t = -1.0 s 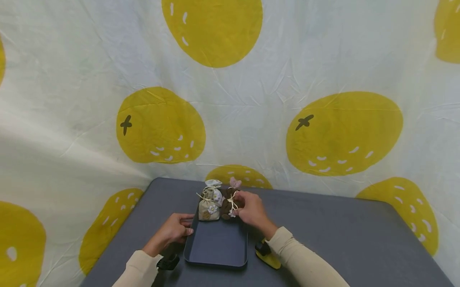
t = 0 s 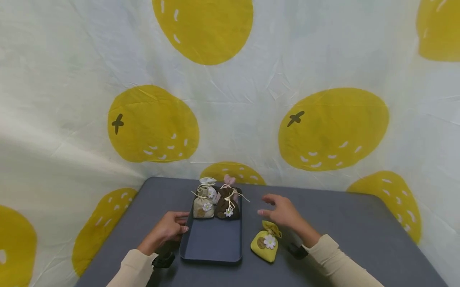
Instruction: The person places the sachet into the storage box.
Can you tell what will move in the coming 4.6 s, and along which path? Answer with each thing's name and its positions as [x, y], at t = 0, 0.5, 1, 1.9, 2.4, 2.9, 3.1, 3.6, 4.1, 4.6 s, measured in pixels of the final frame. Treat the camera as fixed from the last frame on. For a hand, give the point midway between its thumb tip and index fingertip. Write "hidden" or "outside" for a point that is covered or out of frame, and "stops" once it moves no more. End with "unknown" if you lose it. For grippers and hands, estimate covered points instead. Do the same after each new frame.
yellow sachet: [266, 244] [266, 244] [262, 241] [261, 234] [257, 221] [248, 214] [245, 213] [236, 212] [224, 212] [217, 212]
right hand: [264, 208] [282, 238] [271, 241] [270, 234] [265, 219] [256, 213] [253, 212] [245, 212] [233, 210] [227, 211]

